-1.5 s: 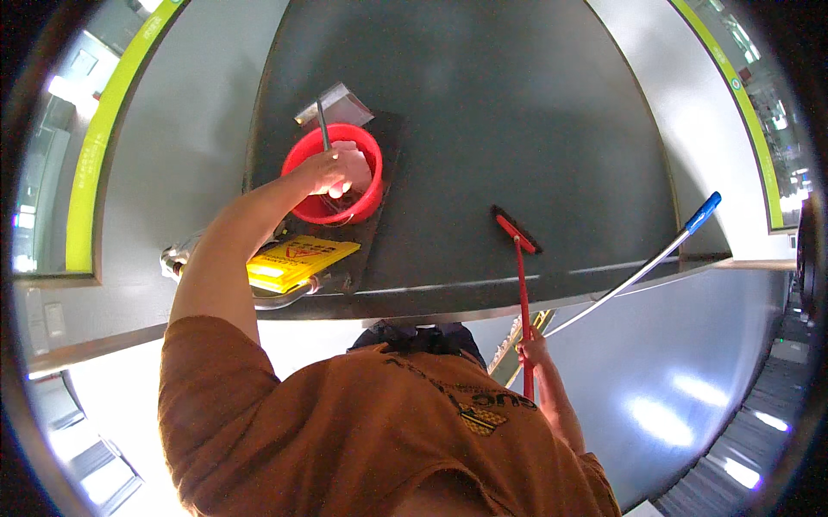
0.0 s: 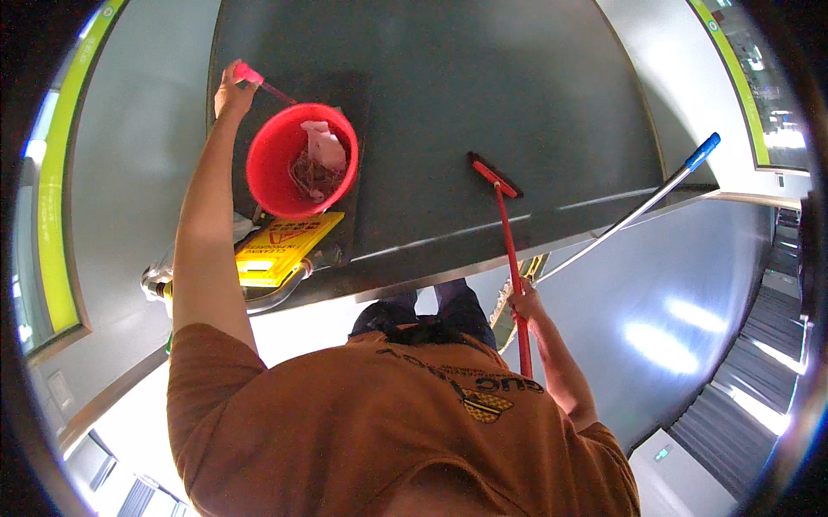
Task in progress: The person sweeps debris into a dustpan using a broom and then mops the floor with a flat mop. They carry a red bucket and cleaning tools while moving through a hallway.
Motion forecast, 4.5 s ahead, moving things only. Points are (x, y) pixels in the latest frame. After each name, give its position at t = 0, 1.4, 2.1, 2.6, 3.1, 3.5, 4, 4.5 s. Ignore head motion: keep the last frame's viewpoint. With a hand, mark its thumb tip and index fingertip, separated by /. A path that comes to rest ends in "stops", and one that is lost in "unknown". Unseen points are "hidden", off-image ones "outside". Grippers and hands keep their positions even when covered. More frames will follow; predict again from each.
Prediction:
red broom: (510, 246) (399, 179) (306, 452) (349, 473) (431, 417) (458, 410) (455, 414) (523, 426)
left hand: (251, 77)/(239, 61) (497, 239)/(502, 243) (385, 443)/(388, 436) (355, 448)/(359, 445) (382, 394)/(392, 395) (407, 377)/(420, 384) (440, 386)/(428, 377) (472, 363)/(463, 347)
right hand: (509, 300)/(517, 278) (560, 330)/(557, 310) (524, 338)/(512, 332) (482, 403)/(472, 398) (589, 379)/(585, 378) (665, 351)/(702, 292) (497, 475)/(490, 460) (544, 417)/(544, 406)

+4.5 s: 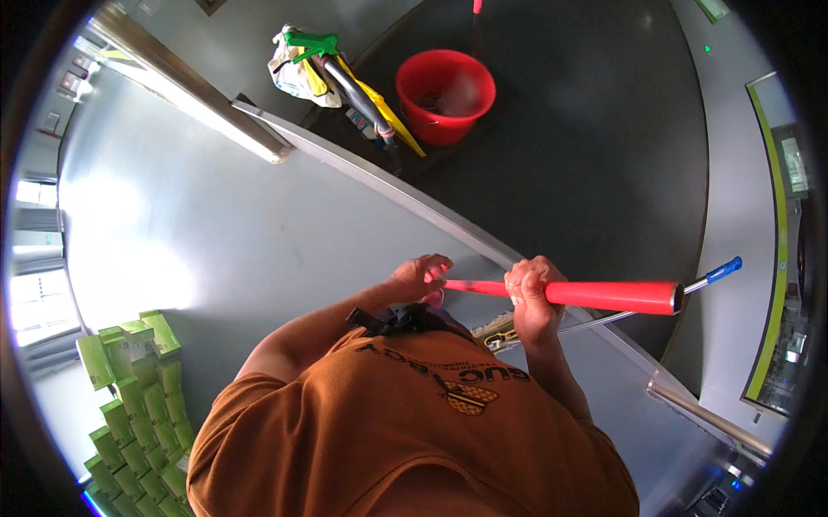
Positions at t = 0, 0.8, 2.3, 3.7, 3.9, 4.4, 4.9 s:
red broom: (492, 288) (524, 222) (520, 234) (338, 177) (225, 164) (240, 209) (249, 214)
red plastic bucket: (445, 96) (445, 96) (451, 81) (232, 203) (229, 219) (226, 217) (222, 227)
left hand: (443, 285)/(448, 267) (428, 119)/(430, 128) (473, 76)/(469, 78) (213, 209)/(219, 193) (231, 222)/(220, 194) (231, 229)/(228, 225) (220, 221)/(226, 233)
right hand: (528, 274)/(524, 286) (588, 220)/(579, 240) (567, 255)/(560, 266) (302, 169)/(313, 178) (205, 189)/(213, 185) (147, 242)/(147, 225) (325, 36)/(346, 43)

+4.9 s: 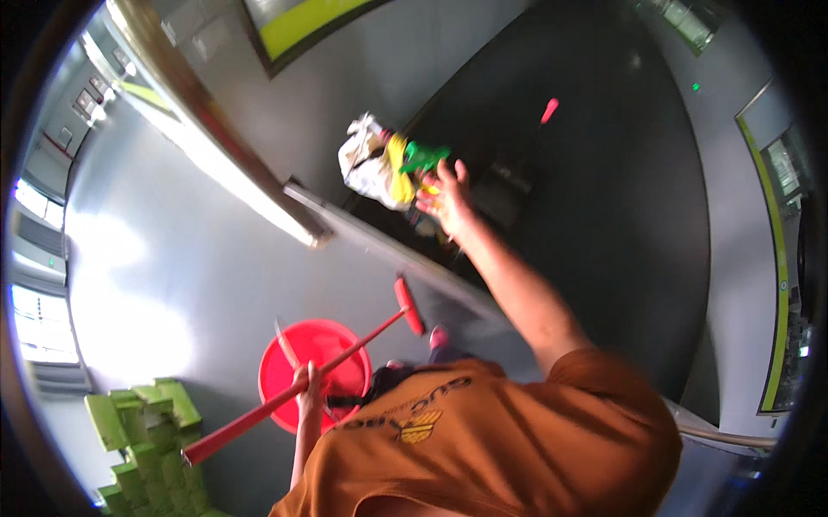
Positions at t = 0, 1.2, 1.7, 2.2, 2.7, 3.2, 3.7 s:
red broom: (343, 357) (348, 359) (384, 410) (417, 449) (443, 462) (478, 486) (483, 495)
red plastic bucket: (316, 375) (314, 381) (347, 418) (388, 460) (423, 455) (463, 474) (480, 473)
green-handled litter grabber: (424, 159) (647, 235) (714, 424) hidden outside outside outside
left hand: (310, 365)/(316, 376) (316, 368)/(318, 382) (366, 410)/(366, 408) (404, 448)/(385, 428) (423, 463)/(418, 448) (420, 503)/(416, 492) (433, 494)/(435, 487)
right hand: (434, 163)/(446, 164) (749, 159)/(761, 164) unknown

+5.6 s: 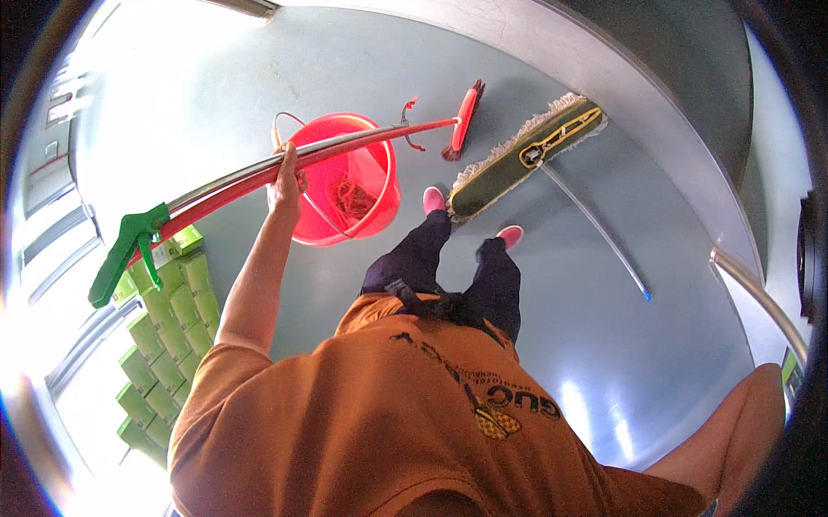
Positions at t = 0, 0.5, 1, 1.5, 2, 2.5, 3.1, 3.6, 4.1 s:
red broom: (343, 147) (379, 145) (406, 142) (387, 156) (386, 161) (392, 161) (395, 234) (403, 268) (422, 316)
red plastic bucket: (336, 180) (355, 158) (404, 194) (380, 199) (388, 199) (384, 203) (414, 277) (431, 300) (457, 333)
green-handled litter grabber: (256, 169) (313, 161) (351, 164) (337, 183) (336, 192) (342, 200) (353, 281) (383, 322) (407, 357)
flat dust mop with blue grip: (534, 158) (534, 158) (534, 158) (534, 158) (532, 153) (543, 137) (543, 144) (540, 159) (560, 223)
left hand: (291, 145)/(293, 145) (297, 158)/(297, 161) (301, 179)/(306, 179) (295, 208)/(303, 202) (295, 211)/(299, 209) (299, 223)/(306, 222) (337, 284)/(328, 281) (371, 336)/(367, 331) (395, 363)/(404, 359)

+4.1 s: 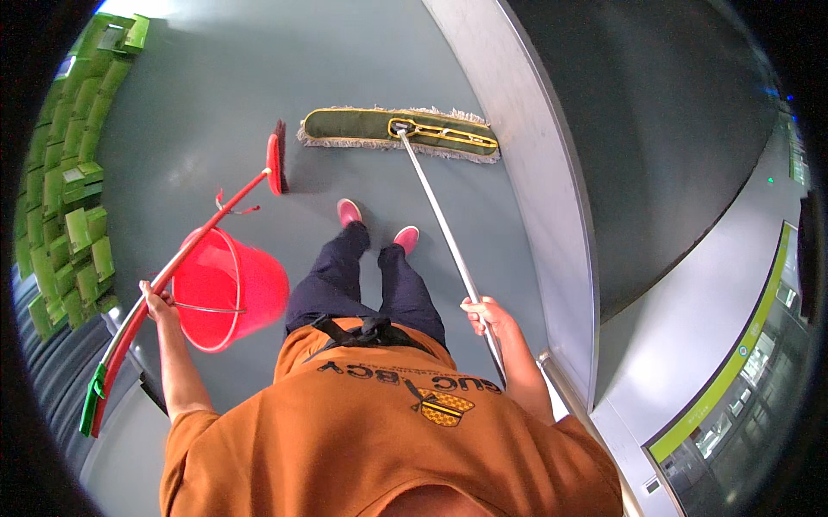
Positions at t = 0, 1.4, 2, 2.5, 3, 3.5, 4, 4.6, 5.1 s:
red broom: (197, 240) (295, 318) (339, 351) (346, 354) (331, 346) (326, 346) (333, 356) (346, 369) (331, 355)
red plastic bucket: (228, 291) (334, 358) (349, 373) (343, 372) (322, 359) (327, 362) (330, 374) (345, 385) (325, 369)
green-handled litter grabber: (158, 284) (261, 368) (320, 384) (314, 383) (291, 379) (286, 376) (296, 392) (311, 400) (295, 389)
flat dust mop with blue grip: (402, 132) (485, 181) (445, 207) (459, 234) (450, 234) (441, 244) (485, 250) (502, 283) (474, 280)
left hand: (141, 280)/(154, 286) (240, 372)/(253, 376) (315, 389)/(303, 385) (324, 368)/(316, 364) (297, 365)/(298, 364) (295, 363)/(294, 359) (305, 375)/(306, 374) (324, 384)/(322, 381) (303, 378)/(301, 375)
right hand: (465, 309)/(468, 307) (529, 382)/(527, 374) (464, 312)/(468, 305) (453, 333)/(455, 328) (434, 343)/(437, 338) (412, 348)/(414, 343) (433, 346)/(437, 343) (447, 354)/(450, 353) (436, 341)/(440, 342)

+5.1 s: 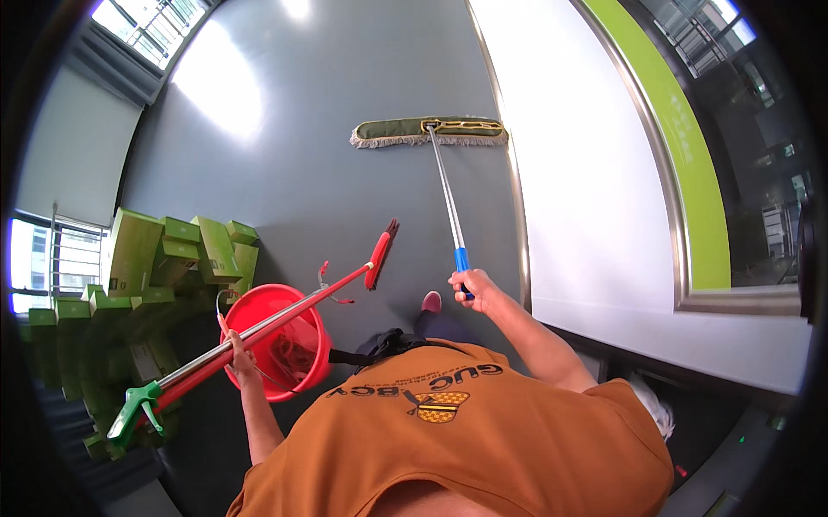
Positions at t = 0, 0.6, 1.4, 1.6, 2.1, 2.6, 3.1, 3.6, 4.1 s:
red broom: (285, 317) (267, 316) (255, 304) (253, 311) (247, 315) (240, 301) stops
red plastic bucket: (276, 343) (259, 348) (238, 324) (239, 335) (232, 337) (226, 318) (231, 326) (224, 316) (225, 325)
green-handled litter grabber: (220, 349) (204, 332) (195, 315) (194, 318) (186, 320) (179, 301) (185, 304) (183, 302) (183, 294)
flat dust mop with blue grip: (431, 131) (409, 127) (411, 125) (397, 127) (399, 142) (405, 142) (386, 154) (400, 160) (386, 160)
left hand: (232, 330)/(236, 334) (223, 315)/(227, 320) (212, 299)/(215, 305) (212, 305)/(214, 309) (204, 305)/(208, 311) (196, 289)/(200, 292) (201, 293)/(205, 297) (199, 292)/(201, 295) (199, 286)/(202, 291)
right hand: (451, 278)/(458, 280) (421, 283)/(429, 284) (426, 275)/(434, 276) (424, 276)/(432, 278) (424, 308)/(430, 312) (397, 293)/(404, 298) (378, 309)/(383, 313) (379, 304)/(384, 309) (360, 317)/(365, 321)

